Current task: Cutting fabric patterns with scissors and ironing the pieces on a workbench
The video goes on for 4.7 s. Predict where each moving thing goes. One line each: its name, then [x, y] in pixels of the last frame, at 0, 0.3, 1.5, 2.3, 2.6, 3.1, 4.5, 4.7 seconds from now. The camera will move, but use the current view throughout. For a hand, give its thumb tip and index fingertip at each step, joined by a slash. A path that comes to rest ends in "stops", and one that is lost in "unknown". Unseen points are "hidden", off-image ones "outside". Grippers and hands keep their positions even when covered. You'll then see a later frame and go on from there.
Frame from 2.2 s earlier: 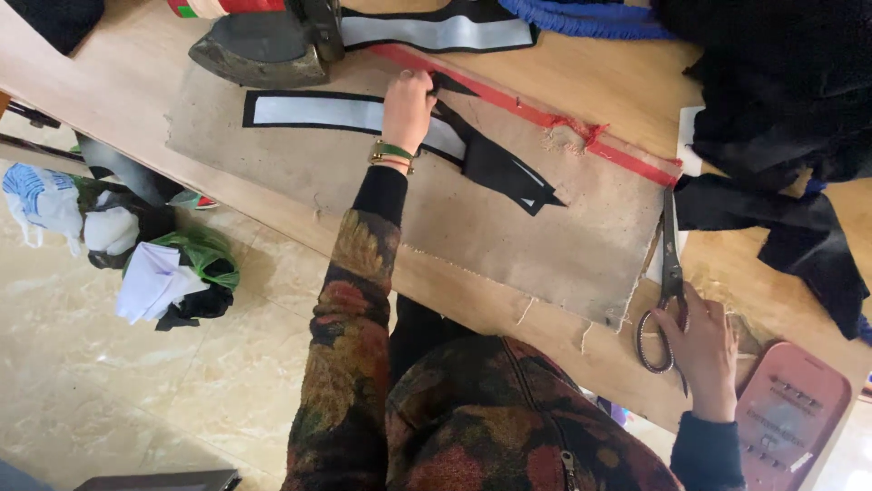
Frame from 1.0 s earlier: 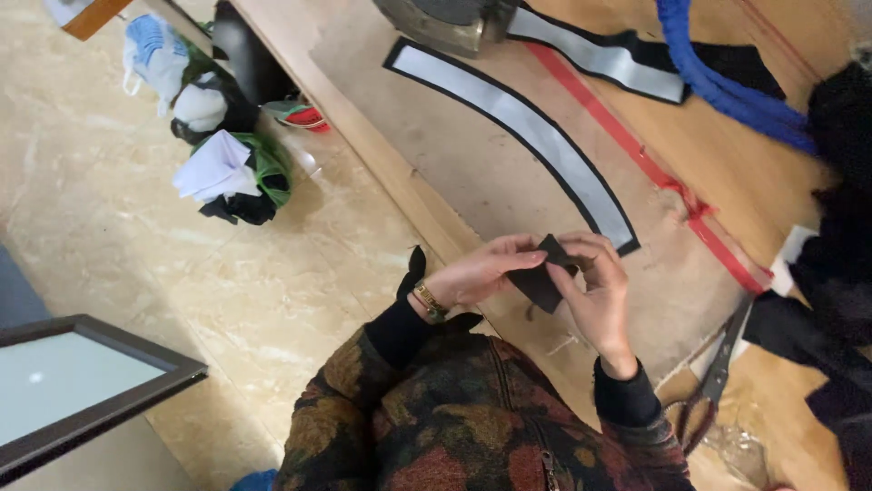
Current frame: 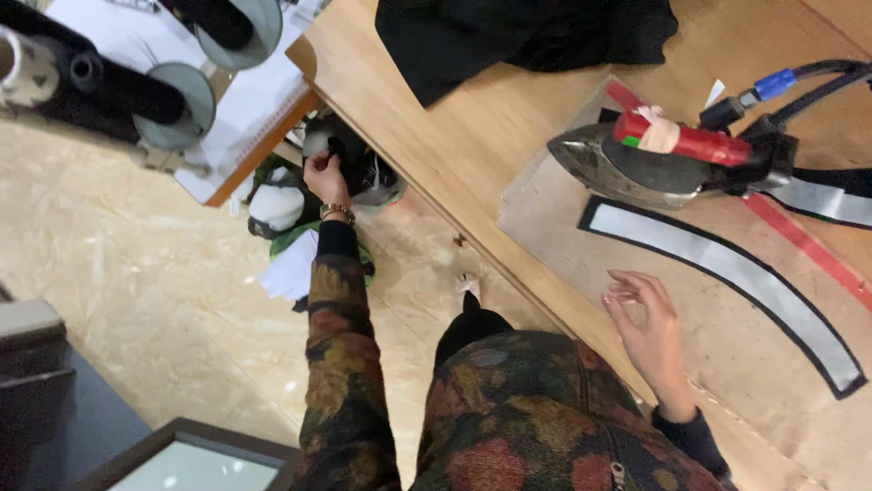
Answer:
steam iron with red handle: [654, 161] [654, 161] [654, 161] [654, 161] [654, 161] [654, 161] [771, 270] [790, 286]
left hand: [334, 153]/[325, 152] [327, 137]/[312, 139] [749, 325]/[780, 276] [815, 440]/[870, 430] [831, 431]/[844, 421] [737, 332]/[751, 328] [637, 285]/[641, 280] [637, 285]/[642, 281]
right hand: [606, 297]/[616, 274] [604, 283]/[609, 262] outside outside outside outside [798, 266]/[805, 260] [814, 285]/[833, 286]

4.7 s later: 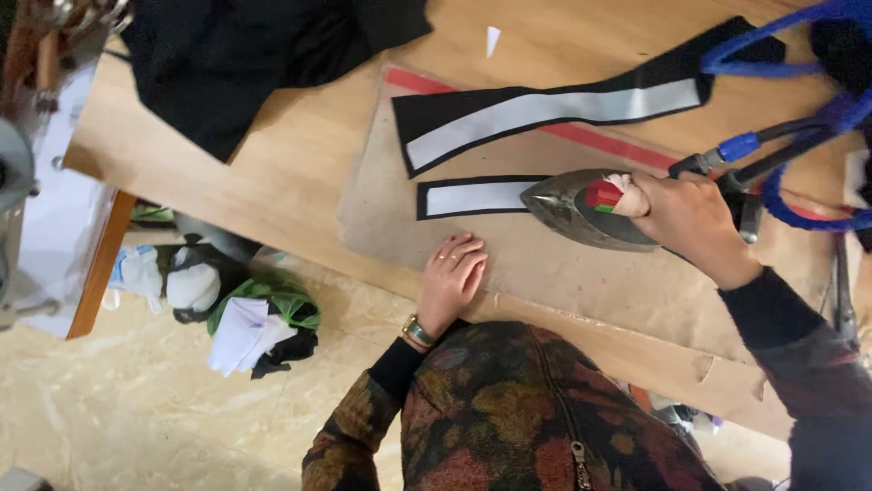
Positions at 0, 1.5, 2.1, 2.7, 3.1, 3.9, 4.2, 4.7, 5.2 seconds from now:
steam iron with red handle: [616, 209] outside hidden hidden hidden hidden hidden hidden hidden
curved black collar piece with white interfacing: [497, 196] [497, 196] [497, 196] [565, 194] [581, 200] outside stops
curved black collar piece with white interfacing: [552, 106] [552, 106] [552, 106] [552, 106] [552, 106] [555, 106] [555, 105] [588, 147] [598, 204]
left hand: [484, 263]/[487, 257] [498, 262]/[496, 251] [488, 260]/[490, 248] [478, 202]/[466, 175] [456, 197]/[439, 188] [459, 41]/[445, 14] [418, 127]/[389, 121] [427, 145]/[404, 135] [475, 181]/[460, 159]
right hand: [629, 202]/[643, 198] outside unknown

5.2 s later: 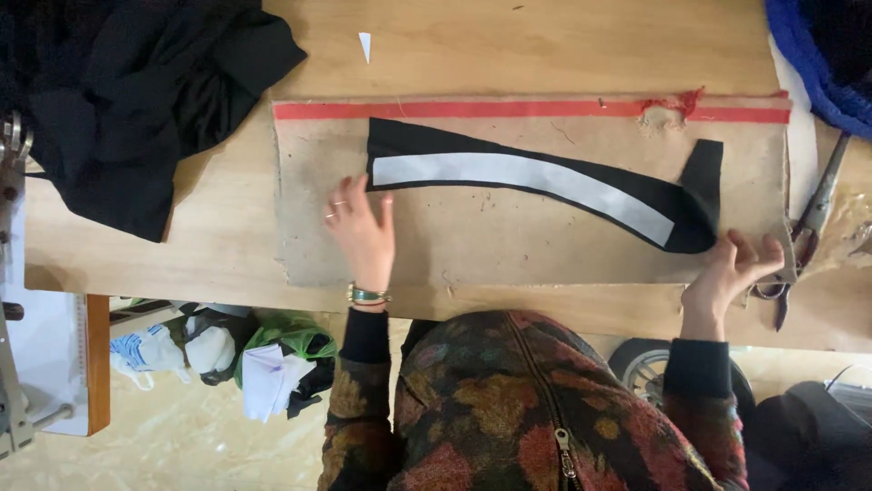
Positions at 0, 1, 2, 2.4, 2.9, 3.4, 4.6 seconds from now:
large tailor's scissors: [813, 221] [813, 221] [813, 221] [806, 223] [846, 331] [648, 357] [641, 318]
left hand: [387, 194]/[366, 178] [460, 201]/[425, 162] [446, 188]/[409, 163] [656, 289]/[685, 245] [606, 236]/[626, 221] [632, 249]/[656, 239] [631, 256]/[648, 240]
right hand: [722, 243]/[762, 239] [758, 248]/[779, 237] [857, 298]/outside [770, 287]/[810, 261] [773, 359]/[816, 347] [662, 390]/[615, 368] [645, 331]/[612, 325]

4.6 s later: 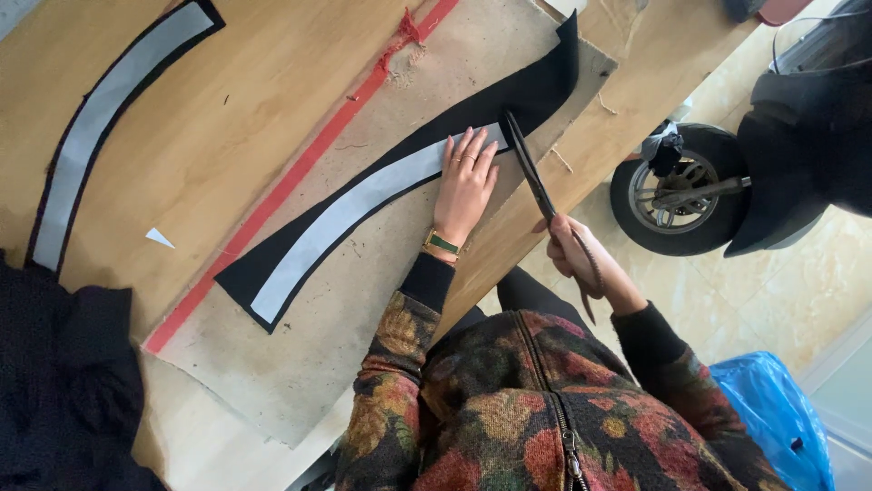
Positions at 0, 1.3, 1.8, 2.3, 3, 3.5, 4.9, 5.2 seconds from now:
large tailor's scissors: [545, 207] [594, 88] [593, 81] [578, 83] [548, 91] [525, 99] [473, 118] [466, 113]
left hand: [499, 166]/[496, 143] [518, 140]/[517, 137] [518, 143]/[522, 144] [522, 140]/[522, 138] [524, 139]/[522, 136] [525, 141]/[524, 136] stops
right hand: [558, 213]/[537, 229] [619, 79]/[589, 103] [627, 77]/[593, 102] [601, 81]/[571, 104] [564, 86]/[546, 104] [535, 94]/[529, 109] [483, 114]/[491, 125] [479, 110]/[489, 118]

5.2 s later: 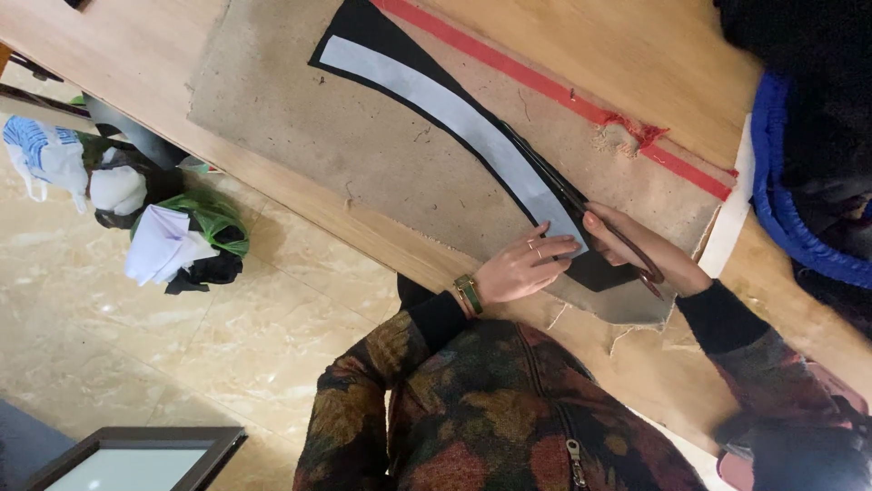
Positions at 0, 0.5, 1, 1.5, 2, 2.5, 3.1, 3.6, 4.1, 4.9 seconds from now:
large tailor's scissors: [578, 202] [566, 188] [564, 181] [555, 180] [616, 252] [606, 276] [598, 276] [562, 259] [542, 241] [543, 236]
curved black collar piece with white interfacing: [474, 127] [472, 126] [474, 126] [472, 133] [478, 195] stops
left hand: [563, 269]/[568, 266] [563, 269]/[569, 267] [561, 269]/[566, 269] [554, 275]/[562, 270] [536, 265]/[535, 251] [496, 260]/[509, 242] [505, 234]/[524, 219] [493, 264]/[530, 223] [497, 269]/[531, 226] [500, 264]/[531, 225]
right hand: [583, 214]/[575, 227] [574, 197]/[563, 205] [569, 188]/[561, 199] [561, 183]/[567, 207] [640, 271]/[604, 258] [634, 297]/[588, 276] [633, 302]/[592, 310] [567, 274]/[553, 252] [545, 253]/[528, 229] [557, 249]/[535, 239]

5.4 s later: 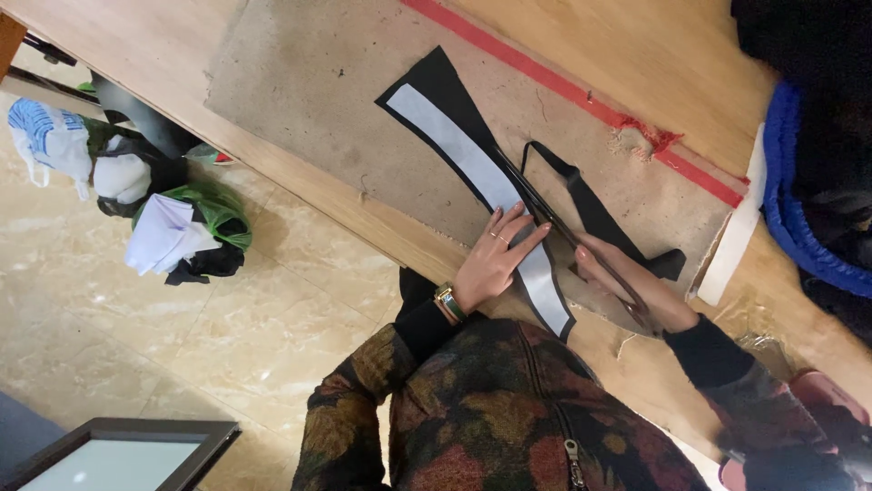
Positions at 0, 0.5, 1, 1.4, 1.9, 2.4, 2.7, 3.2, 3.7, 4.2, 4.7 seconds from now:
large tailor's scissors: [565, 232] [553, 214] [548, 200] [540, 189] [525, 170] [522, 167] [506, 151] [500, 146] [550, 145] [701, 212] [693, 214]
narrow black fabric offcut: [599, 221] [599, 221] [599, 221] [599, 221] [599, 221] [599, 221] [599, 221] [599, 221] [599, 221] [607, 219] [504, 121]
left hand: [512, 269]/[547, 227] [512, 276]/[548, 229] [516, 271]/[550, 229] [516, 262]/[550, 231] [517, 275]/[552, 234] [517, 271]/[552, 236] [516, 271]/[553, 236] [518, 271]/[552, 235] [523, 274]/[549, 230] [547, 176]/[552, 147] [418, 42]/[424, 29]
right hand: [580, 245]/[556, 243] [561, 222]/[549, 234] [558, 212]/[543, 213] [545, 191]/[530, 192] [529, 174]/[517, 178] [524, 174]/[521, 176] [507, 158]/[514, 177] [495, 150]/[508, 164] [545, 159]/[553, 159] [675, 241]/[709, 225] [680, 237]/[720, 205]

